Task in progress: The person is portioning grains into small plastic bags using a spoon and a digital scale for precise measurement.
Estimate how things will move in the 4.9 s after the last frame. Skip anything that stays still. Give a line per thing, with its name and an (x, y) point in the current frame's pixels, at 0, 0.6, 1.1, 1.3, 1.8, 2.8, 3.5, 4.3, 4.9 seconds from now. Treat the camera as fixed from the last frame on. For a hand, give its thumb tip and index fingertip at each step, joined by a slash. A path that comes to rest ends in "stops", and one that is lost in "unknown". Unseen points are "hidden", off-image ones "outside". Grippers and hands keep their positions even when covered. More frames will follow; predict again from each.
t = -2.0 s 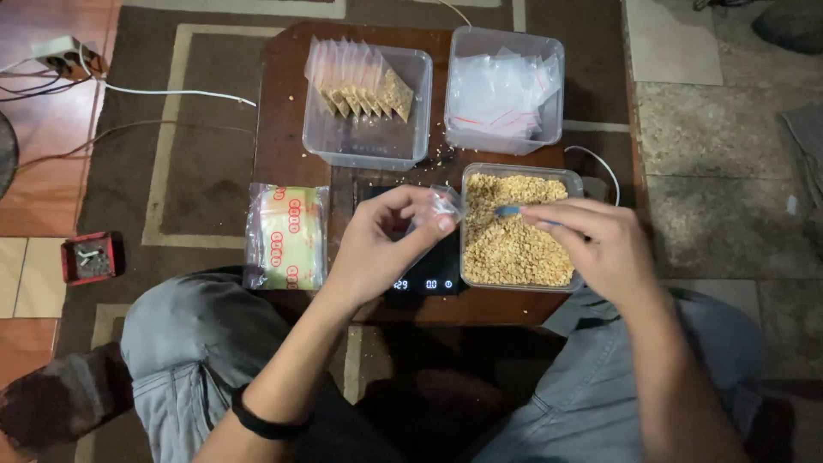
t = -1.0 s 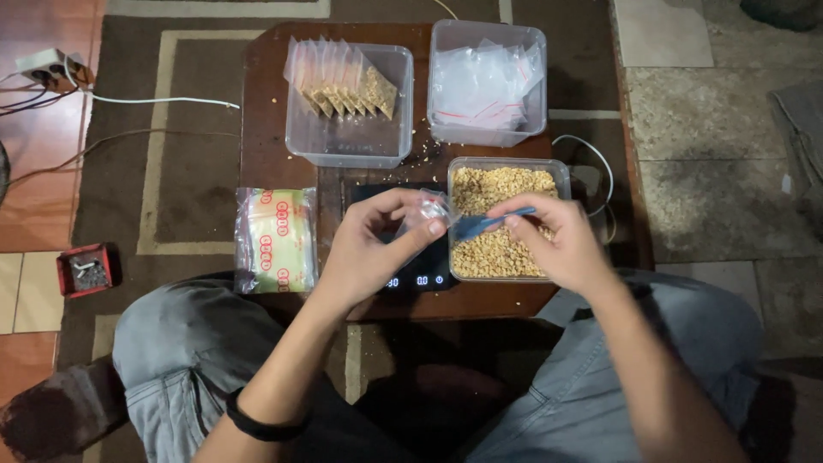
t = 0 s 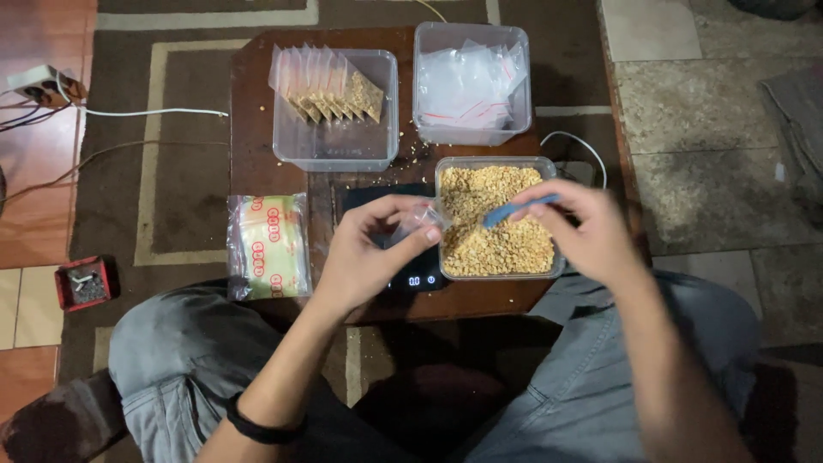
blue plastic spoon: (517, 208) (492, 220) (501, 213) (514, 201) (522, 199) (537, 209) (552, 198) (576, 188) (515, 216)
small clear zip bag: (417, 225) (430, 232) (436, 232) (444, 231) (483, 220) (474, 210) (475, 223) (488, 216) (477, 212)
left hand: (445, 236)/(440, 212) (456, 250)/(438, 212) (454, 246)/(440, 214) (460, 247)/(444, 221) (513, 244)/(482, 206) (495, 227)/(481, 180) (495, 246)/(479, 200) (509, 238)/(488, 196) (500, 227)/(478, 187)
right hand: (532, 209)/(515, 202) (501, 215)/(492, 218) (510, 202)/(500, 206) (525, 191)/(515, 194) (533, 187)/(525, 192) (536, 214)/(530, 209) (558, 190)/(547, 192) (596, 175)/(581, 172) (514, 227)/(503, 221)

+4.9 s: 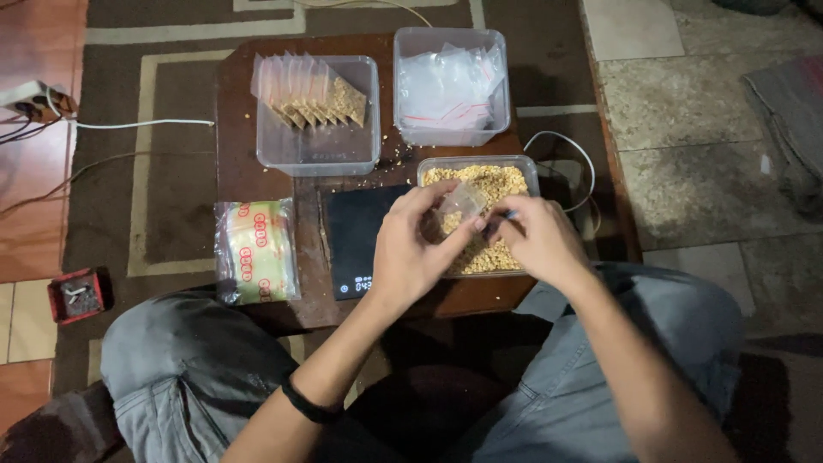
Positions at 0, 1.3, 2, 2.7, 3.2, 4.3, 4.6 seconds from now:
blue plastic spoon: (498, 215) (530, 195) (493, 206) (526, 193) (510, 202) (545, 199) (545, 199)
small clear zip bag: (457, 211) (473, 220) (452, 209) (457, 212) (479, 221) (478, 200) (489, 204)
left hand: (479, 225)/(458, 187) (493, 236)/(471, 201) (476, 217)/(455, 183) (468, 233)/(454, 197) (498, 235)/(478, 198) (502, 225)/(462, 189) (491, 243)/(471, 229)
right hand: (497, 226)/(486, 220) (546, 182)/(536, 179) (506, 202)/(497, 196) (537, 187)/(528, 187) (517, 196)/(514, 194) (483, 225)/(486, 198) (486, 228)/(496, 198)

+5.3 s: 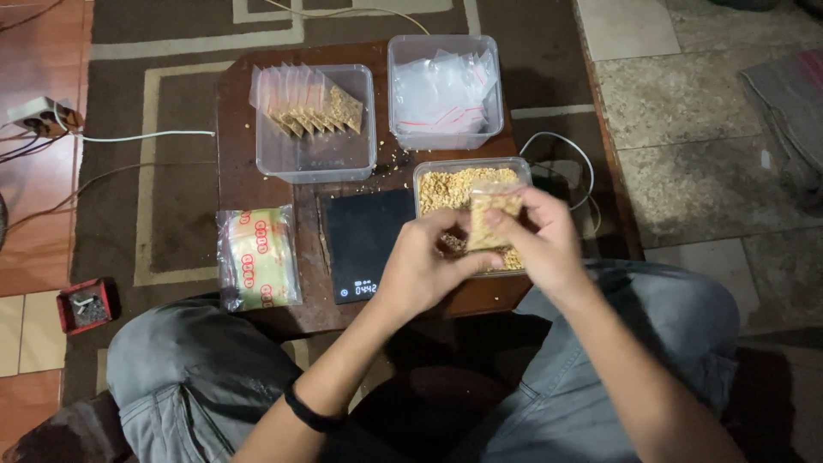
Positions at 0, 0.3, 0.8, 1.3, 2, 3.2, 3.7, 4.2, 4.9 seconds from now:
small clear zip bag: (494, 217) (511, 222) (511, 221) (514, 222) (477, 223) (482, 206) (476, 210) (478, 215) (473, 225)
left hand: (500, 266)/(471, 236) (468, 240)/(491, 175) (462, 244)/(486, 185) (463, 246)/(485, 186) (465, 213)/(462, 223) (499, 247)/(467, 250) (499, 250)/(470, 257) (487, 233)/(458, 247) (488, 232)/(458, 248)
right hand: (493, 209)/(494, 202) (492, 230)/(494, 215) (496, 231)/(493, 212) (494, 231)/(492, 213) (481, 214)/(478, 203) (482, 221)/(486, 216) (473, 229)/(482, 232) (495, 212)/(480, 178) (481, 213)/(477, 211)

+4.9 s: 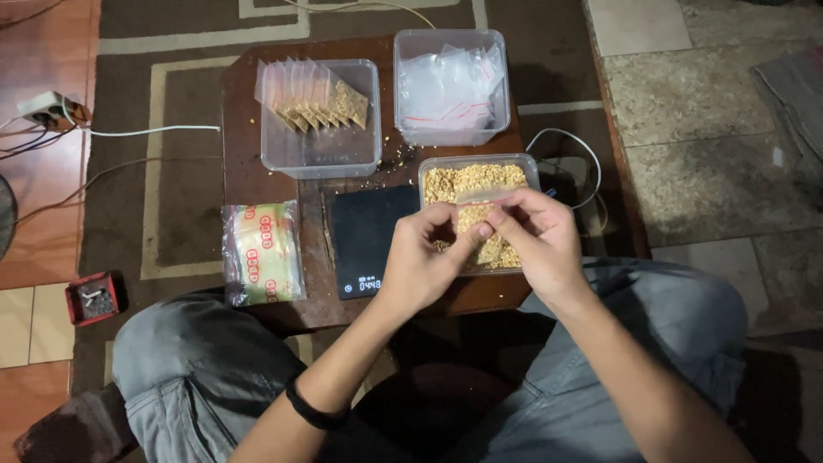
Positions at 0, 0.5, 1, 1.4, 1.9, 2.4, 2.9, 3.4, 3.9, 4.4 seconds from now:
small clear zip bag: (478, 221) (471, 221) (416, 191) (348, 103) (353, 105) (339, 105) (347, 103) (356, 100) stops
left hand: (493, 228)/(463, 244) (494, 229)/(476, 230) (396, 156)/(403, 165) (323, 87)/(321, 97) (348, 99)/(327, 98) (338, 97)/(318, 79) (359, 137)/(368, 124) (375, 150)/(370, 131) (364, 146)/(369, 128) (364, 140)/(353, 134)
right hand: (486, 209)/(483, 207) (494, 201)/(488, 203) (512, 180)/(507, 184) (455, 208)/(451, 211) (403, 179)/(397, 158) (376, 150)/(366, 122) (396, 117)/(372, 97) (382, 112)/(368, 72) (378, 110)/(369, 69) (383, 104)/(372, 66)

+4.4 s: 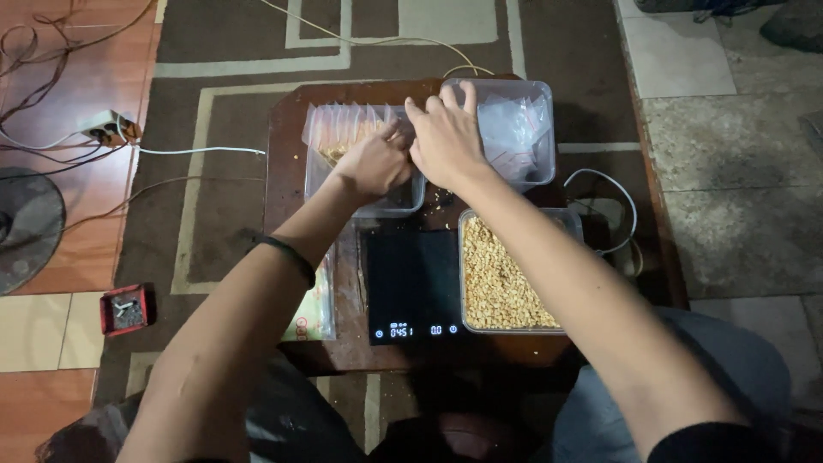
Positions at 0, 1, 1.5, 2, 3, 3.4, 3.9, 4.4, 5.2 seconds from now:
small clear zip bag: hidden (483, 147) (513, 128) (490, 269) (534, 234) (477, 249) (441, 259) (431, 251) (499, 259)
left hand: (399, 170)/(389, 163) (382, 251)/(392, 240) (402, 252)/(406, 230) (476, 284)/(478, 278) (464, 301)/(473, 292) (469, 276)/(467, 276) (470, 275)/(464, 277) (470, 277)/(462, 269) (494, 312)/(486, 320)
right hand: (422, 138)/(413, 100) (490, 141)/(487, 143) (530, 129)/(509, 140) (502, 252)/(500, 260) (564, 221)/(557, 207) (498, 259)/(495, 236) (476, 292)/(473, 268) (473, 285)/(475, 287) (509, 256)/(499, 252)

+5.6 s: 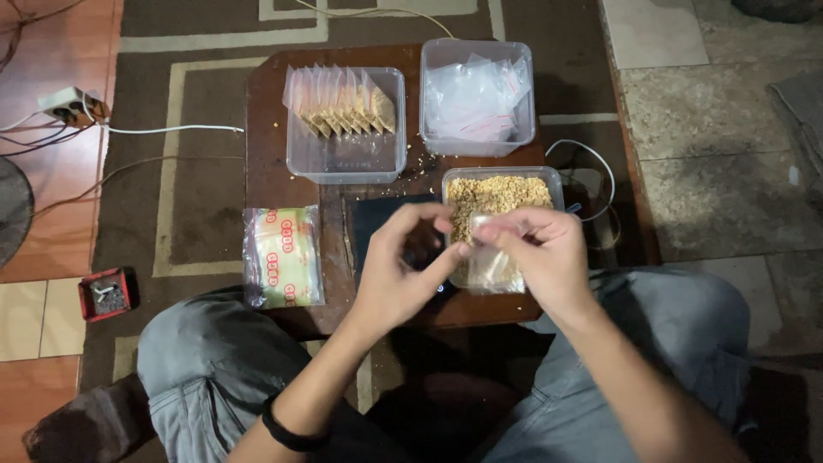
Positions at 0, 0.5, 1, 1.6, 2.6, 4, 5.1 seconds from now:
blue plastic spoon: (571, 210) (571, 210) (571, 210) (571, 210) (571, 210) (571, 210) (542, 210)
small clear zip bag: (495, 257) (472, 251) (472, 252) (450, 252) (454, 224) (462, 238) (413, 227)
left hand: (468, 249)/(453, 213) (472, 259)/(468, 256) (473, 267)/(468, 255) (490, 287)/(456, 225) (430, 236)/(420, 181) (472, 255)/(462, 207) (444, 234)/(419, 201)
right hand: (477, 233)/(479, 227) (467, 248)/(463, 235) (449, 262)/(464, 234) (443, 285)/(454, 227) (485, 220)/(491, 231) (459, 254)/(471, 249) (549, 208)/(540, 199)

